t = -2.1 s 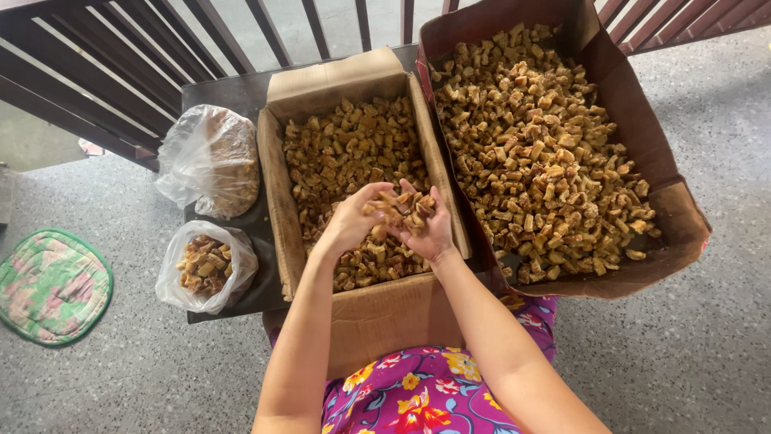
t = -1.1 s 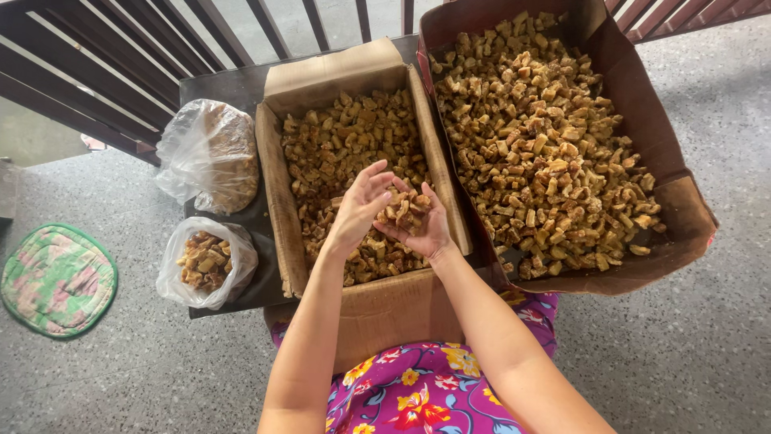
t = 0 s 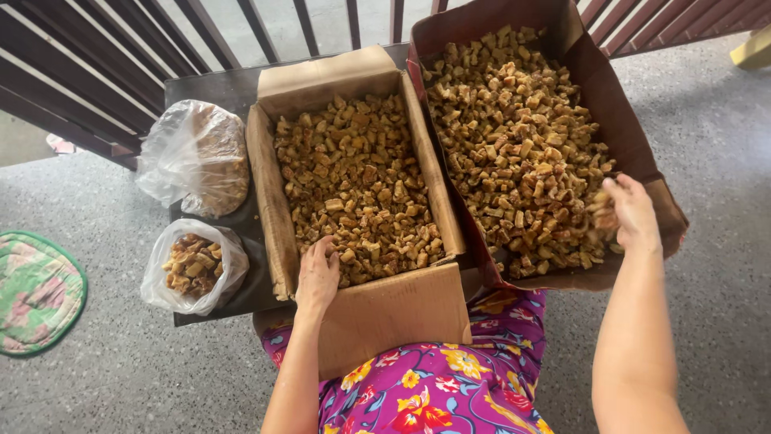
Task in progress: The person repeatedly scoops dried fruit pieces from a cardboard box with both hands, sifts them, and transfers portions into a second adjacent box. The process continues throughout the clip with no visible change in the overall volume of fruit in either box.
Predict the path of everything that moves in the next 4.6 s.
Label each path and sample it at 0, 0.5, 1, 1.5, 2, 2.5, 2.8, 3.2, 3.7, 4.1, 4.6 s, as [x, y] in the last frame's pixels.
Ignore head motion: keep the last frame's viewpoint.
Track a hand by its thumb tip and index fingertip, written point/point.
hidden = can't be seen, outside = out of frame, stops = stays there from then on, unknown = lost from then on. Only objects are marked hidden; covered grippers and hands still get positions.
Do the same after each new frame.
pile of dried fruit pieces: [358, 190] [358, 190] [358, 190] [356, 168] [340, 139] [345, 143] [354, 163] [354, 165] [344, 153] [358, 187] [358, 187]
left hand: [335, 255]/[328, 236] [310, 225]/[305, 215] [311, 137]/[294, 130] [349, 142]/[316, 135] [357, 187]/[335, 166] [306, 106]/[300, 101] [324, 116]/[308, 110] [345, 155]/[328, 142] [351, 205]/[341, 177] [363, 201]/[370, 195] [381, 200]/[383, 190]
right hand: [602, 177]/[616, 171] [403, 175]/[401, 159] [375, 127]/[390, 113] [351, 142]/[370, 122] [354, 186]/[353, 159] [359, 111]/[361, 94] [350, 127]/[359, 106] [346, 152]/[354, 131] [362, 194]/[363, 171] [437, 188]/[401, 189] [441, 191]/[400, 192]

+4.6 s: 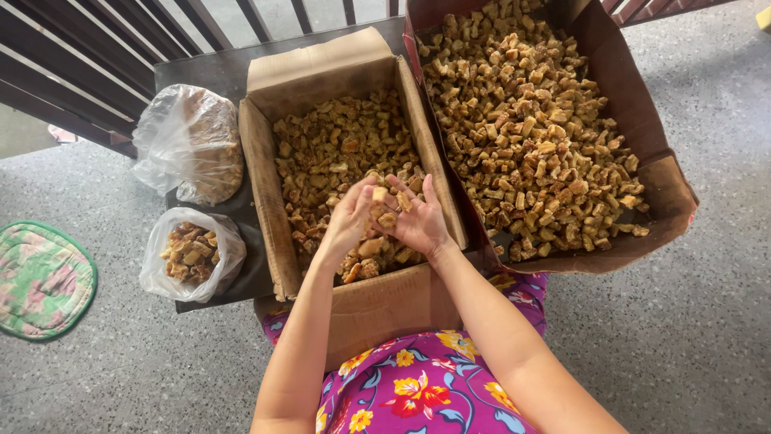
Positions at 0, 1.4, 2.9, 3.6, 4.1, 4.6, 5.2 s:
handful of dried fruit pieces: [385, 207] [394, 207] [385, 205] [382, 201] [393, 198] [467, 182] hidden
left hand: [369, 187]/[373, 176] [377, 190]/[371, 162] [361, 201]/[356, 181] [353, 203]/[348, 182] [356, 221]/[341, 199] [382, 250]/[359, 216] [376, 246]/[362, 222]
right hand: [432, 177]/[391, 178] [426, 180]/[385, 181] [415, 179]/[381, 173] [413, 175]/[380, 169] [417, 173]/[388, 170] [499, 155]/[468, 160] [548, 72]/[540, 76]

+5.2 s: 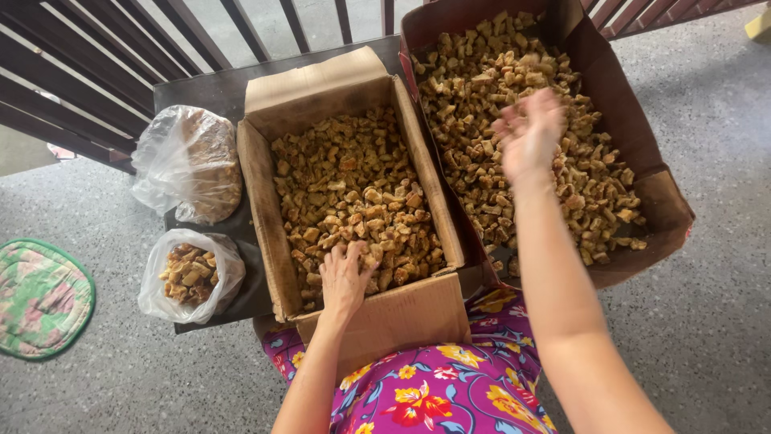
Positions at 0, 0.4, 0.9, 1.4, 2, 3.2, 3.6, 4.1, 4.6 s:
handful of dried fruit pieces: hidden [364, 228] [378, 227] [399, 239] [396, 242] [400, 229] [413, 224] [403, 227] [389, 225]
single dried fruit piece: hidden hidden hidden hidden [366, 214] [189, 273] hidden hidden hidden
left hand: [375, 266]/[360, 241] [368, 239]/[368, 215] [362, 225]/[370, 210] [388, 248]/[399, 227] [354, 222]/[360, 216] [202, 265]/[192, 257] [389, 247]/[381, 209] [337, 246]/[329, 229] [378, 239]/[375, 189]
right hand: [541, 89]/[533, 92] [400, 197]/[374, 198] [418, 190]/[375, 190] [422, 191]/[375, 189] [415, 194]/[364, 198] [416, 193]/[394, 191] [425, 194]/[409, 186] [418, 192]/[396, 187] [409, 196]/[383, 192]

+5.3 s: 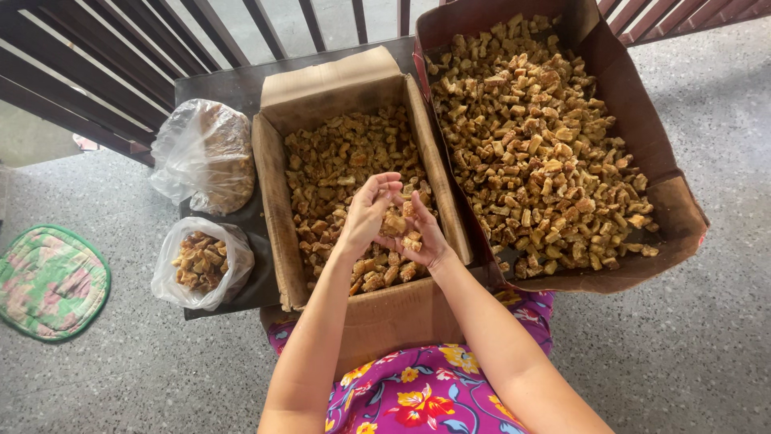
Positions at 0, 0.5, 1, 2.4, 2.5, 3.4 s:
handful of dried fruit pieces: [401, 224] [400, 218] [409, 211] [403, 211] [403, 213] [565, 91]
left hand: [390, 188]/[399, 173] [347, 201]/[344, 190] [359, 249]/[343, 230] [352, 223]/[353, 212] [364, 248]/[348, 226] [365, 272]/[350, 236]
right hand: [416, 188]/[381, 200] [427, 188]/[392, 189] [441, 188]/[411, 186] [433, 187]/[400, 182] [426, 187]/[401, 186] [627, 75]/[572, 75]

